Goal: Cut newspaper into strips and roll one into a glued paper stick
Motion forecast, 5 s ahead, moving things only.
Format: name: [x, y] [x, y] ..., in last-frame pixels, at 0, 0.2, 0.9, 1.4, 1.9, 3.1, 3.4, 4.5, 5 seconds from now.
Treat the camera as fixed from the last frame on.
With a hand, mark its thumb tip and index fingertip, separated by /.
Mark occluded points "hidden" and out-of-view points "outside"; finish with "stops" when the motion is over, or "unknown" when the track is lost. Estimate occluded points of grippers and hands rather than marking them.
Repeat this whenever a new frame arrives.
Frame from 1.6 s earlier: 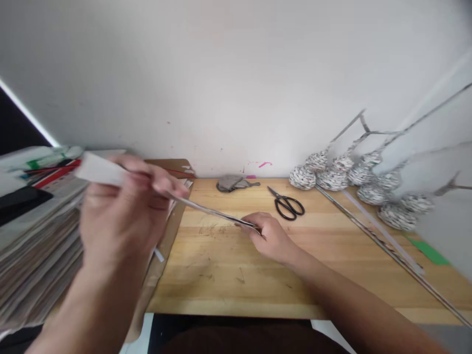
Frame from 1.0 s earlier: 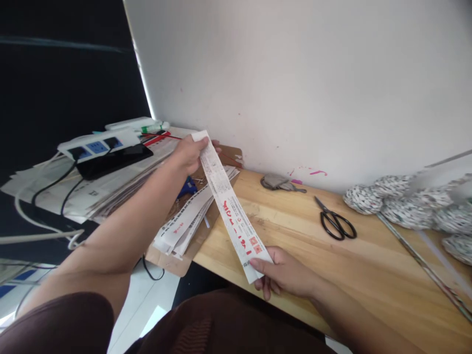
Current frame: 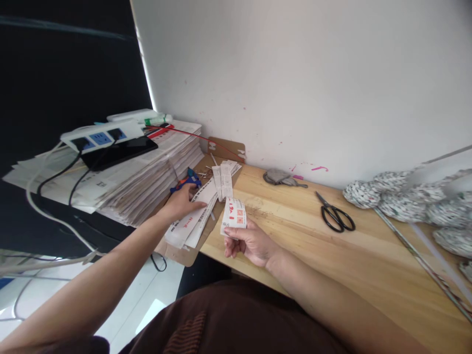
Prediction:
newspaper strip with red print: [232, 205] [236, 199] [240, 224] [240, 235] [239, 236] hidden hidden hidden hidden
stack of newspaper strips: [199, 210] [202, 209] [231, 213] [236, 225] [245, 229] [280, 225] [280, 221] [276, 222] [267, 220]
left hand: [207, 203]/[196, 186] [211, 202]/[205, 192] [231, 210]/[243, 221] [248, 230]/[246, 223] [247, 226]/[248, 223] [266, 216]/[271, 207] [262, 209]/[260, 208] [250, 211]/[251, 211] unknown
right hand: [224, 228]/[228, 229] [229, 220]/[232, 220] [235, 280]/[226, 275] [268, 235]/[270, 248] unknown

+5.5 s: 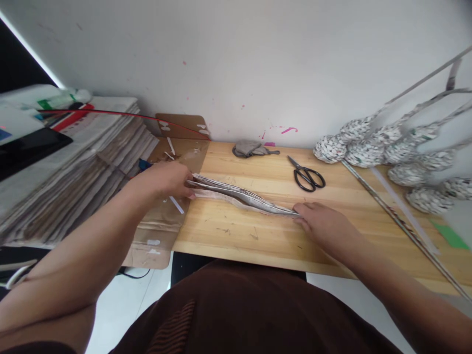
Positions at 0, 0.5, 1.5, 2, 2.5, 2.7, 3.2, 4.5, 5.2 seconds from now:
newspaper strip with red print: hidden hidden hidden [232, 198] [206, 181] [199, 194] [191, 205] hidden [197, 182]
stack of newspaper strips: [237, 195] [248, 199] [252, 198] [235, 197] [207, 181] [200, 185] [194, 195] [196, 203] [196, 189]
left hand: [191, 193]/[185, 188] [224, 202]/[235, 176] [220, 184]/[220, 185] [203, 153]/[204, 147] [213, 154]/[209, 138] [218, 176]/[215, 157] [216, 175]/[215, 163] [220, 145]/[220, 142] [185, 235]/[196, 202]
right hand: [299, 217]/[298, 218] [299, 219]/[298, 214] [290, 217]/[293, 212] [244, 222]/[242, 225] [198, 204]/[194, 200] [188, 208]/[186, 207] [189, 231]/[194, 235] [221, 217]/[222, 221] [225, 185]/[217, 178]

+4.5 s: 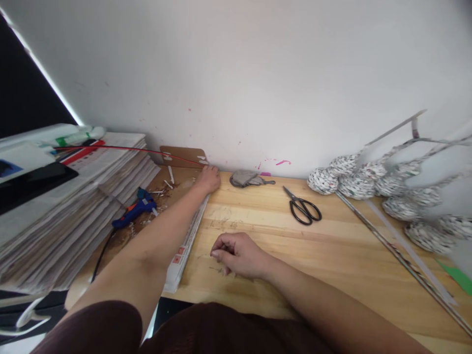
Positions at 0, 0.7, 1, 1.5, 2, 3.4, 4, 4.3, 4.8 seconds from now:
stack of newspaper strips: [190, 234] [191, 223] [191, 224] [193, 223] [189, 224] [192, 215] [180, 146] [192, 147] [187, 170]
left hand: [219, 175]/[219, 171] [175, 276]/[190, 237] [167, 282]/[179, 255] [169, 296]/[183, 275] [169, 292]/[183, 272] [154, 257]/[167, 243] [131, 141]/[137, 131] [148, 128]/[156, 121] [152, 161]/[161, 151]
right hand: [214, 254]/[216, 259] [221, 218]/[213, 210] [219, 184]/[209, 178] [213, 186]/[212, 179] unknown

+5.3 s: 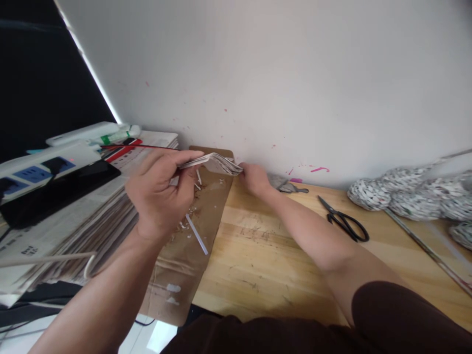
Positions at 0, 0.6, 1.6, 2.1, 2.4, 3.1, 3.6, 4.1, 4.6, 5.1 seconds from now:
newspaper strip with red print: hidden hidden [227, 219] [227, 219] [227, 219] [227, 219] [219, 209] [232, 205] [300, 255] [317, 245]
stack of newspaper strips: [220, 162] [227, 185] [228, 225] stops
black scissors: [344, 221] [344, 221] [344, 221] [344, 221] [344, 221] [344, 221] [342, 225] [430, 267] [440, 273] [440, 273]
gray cloth rag: [281, 183] [281, 183] [281, 183] [272, 186] [272, 183] [276, 185] [276, 185] [276, 185] [276, 185] [284, 189]
left hand: [194, 165]/[201, 154] [202, 202]/[217, 193] [212, 281]/[214, 253] [201, 270]/[201, 259] [201, 278]/[201, 277] [210, 265]/[215, 259] [196, 228]/[186, 223] [225, 230]/[221, 224] outside [274, 189]/[274, 183]
right hand: [241, 173]/[238, 171] [236, 185]/[235, 172] [258, 219]/[250, 205] [275, 190]/[271, 182] [276, 188]/[276, 187] [294, 246]/[287, 237] [349, 234]/[348, 222] [439, 271]/[436, 256] [309, 231]/[291, 228] [341, 236]/[327, 235]

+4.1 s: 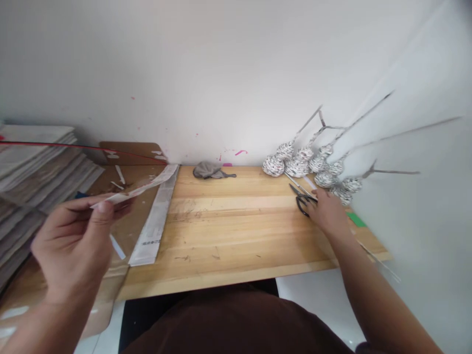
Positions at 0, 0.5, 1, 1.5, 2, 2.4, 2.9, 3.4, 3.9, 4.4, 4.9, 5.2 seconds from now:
newspaper strip with red print: [144, 188] [223, 217] [238, 208] [229, 210] [230, 210] [230, 210] [229, 212] [213, 229] [220, 234] [230, 230] [231, 238] [230, 234]
newspaper strip with bold black characters: hidden hidden hidden hidden hidden hidden hidden hidden hidden [212, 184] [200, 205] [172, 205]
left hand: [127, 206]/[122, 203] [227, 275]/[231, 277] [207, 173]/[208, 169] [211, 168]/[204, 173] [206, 168]/[202, 174] [208, 165]/[198, 154] [213, 176]/[221, 197] [212, 186]/[211, 181] [223, 198]/[220, 195] [213, 185]/[189, 163] [204, 176]/[203, 180] [178, 165]/[175, 171]
right hand: [305, 201]/[305, 194] [219, 194]/[212, 198] [242, 192]/[238, 196] [230, 199]/[223, 202] [229, 198]/[223, 200] [229, 198]/[223, 199] [223, 198]/[219, 202] [225, 202]/[211, 223] [225, 195]/[229, 201] [235, 185]/[233, 183] [233, 186]/[232, 184] [228, 193]/[230, 196]

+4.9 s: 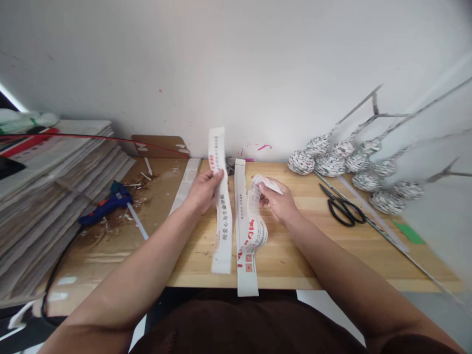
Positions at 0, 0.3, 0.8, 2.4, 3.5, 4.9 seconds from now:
newspaper strip with red print: [251, 238] [249, 235] [249, 233] [251, 241] [232, 250] [234, 237]
newspaper strip with bold black characters: [221, 202] [194, 200] [146, 189] [169, 204] stops
left hand: [226, 171]/[225, 175] [201, 159]/[198, 165] [169, 156]/[176, 147] [257, 246]/[262, 239] unknown
right hand: [257, 184]/[255, 181] [250, 191]/[252, 194] [249, 194]/[250, 196] [245, 198]/[237, 201] [240, 204]/[235, 206] [223, 177]/[228, 161]

